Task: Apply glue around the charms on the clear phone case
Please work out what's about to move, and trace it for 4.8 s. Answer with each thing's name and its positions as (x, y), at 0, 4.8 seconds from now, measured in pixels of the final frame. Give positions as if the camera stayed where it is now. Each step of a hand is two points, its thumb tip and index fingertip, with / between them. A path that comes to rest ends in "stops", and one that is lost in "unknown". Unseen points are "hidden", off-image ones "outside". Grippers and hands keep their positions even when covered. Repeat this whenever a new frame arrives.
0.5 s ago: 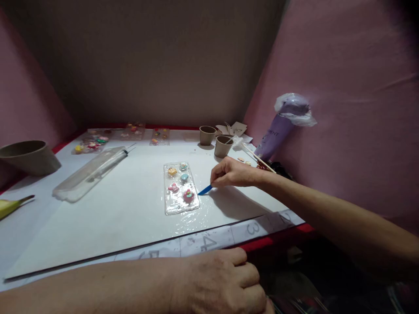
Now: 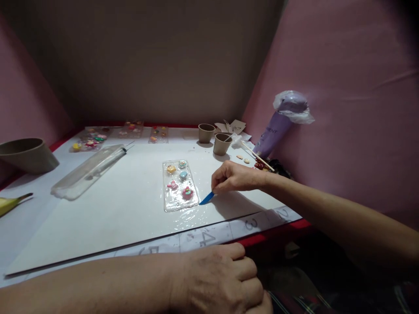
small blue plastic spatula: (209, 197) (193, 171)
right hand: (217, 191)/(216, 195) (203, 170)/(198, 171)

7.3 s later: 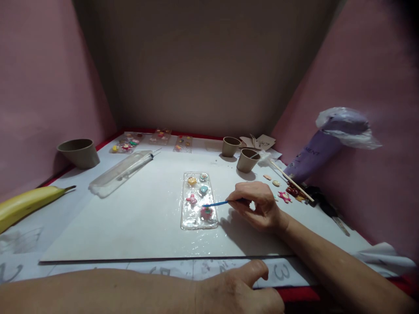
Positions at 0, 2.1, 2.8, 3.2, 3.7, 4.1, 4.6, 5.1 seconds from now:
right hand: (235, 202)/(229, 208) (234, 211)/(231, 216) (232, 198)/(233, 205) (228, 201)/(229, 206) (232, 199)/(234, 204) (230, 198)/(230, 202) (229, 195)/(225, 192) (228, 199)/(226, 197)

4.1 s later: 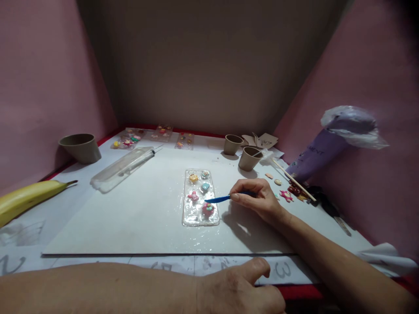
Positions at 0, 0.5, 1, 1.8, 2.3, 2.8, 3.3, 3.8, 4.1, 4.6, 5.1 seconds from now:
small blue plastic spatula: (222, 199) (221, 195) (218, 199) (218, 199) (225, 193) (226, 191) (226, 191) (230, 203) (232, 204) (230, 193) (223, 184)
right hand: (232, 196)/(232, 199) (231, 193)/(227, 189) (230, 197)/(228, 194) (229, 197)/(227, 195) (235, 189)/(234, 185) (235, 182)/(232, 184) (236, 182)/(230, 179) (235, 191)/(230, 187) (235, 189)/(231, 187) (236, 181)/(231, 179) (235, 184)/(232, 178)

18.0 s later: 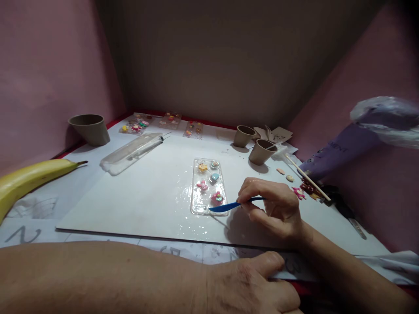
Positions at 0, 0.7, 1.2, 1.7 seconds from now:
small blue plastic spatula: (231, 206) (228, 205) (219, 203) (218, 204)
right hand: (250, 208)/(241, 207) (246, 206)/(238, 205) (241, 203)/(231, 202) (239, 203)/(228, 206)

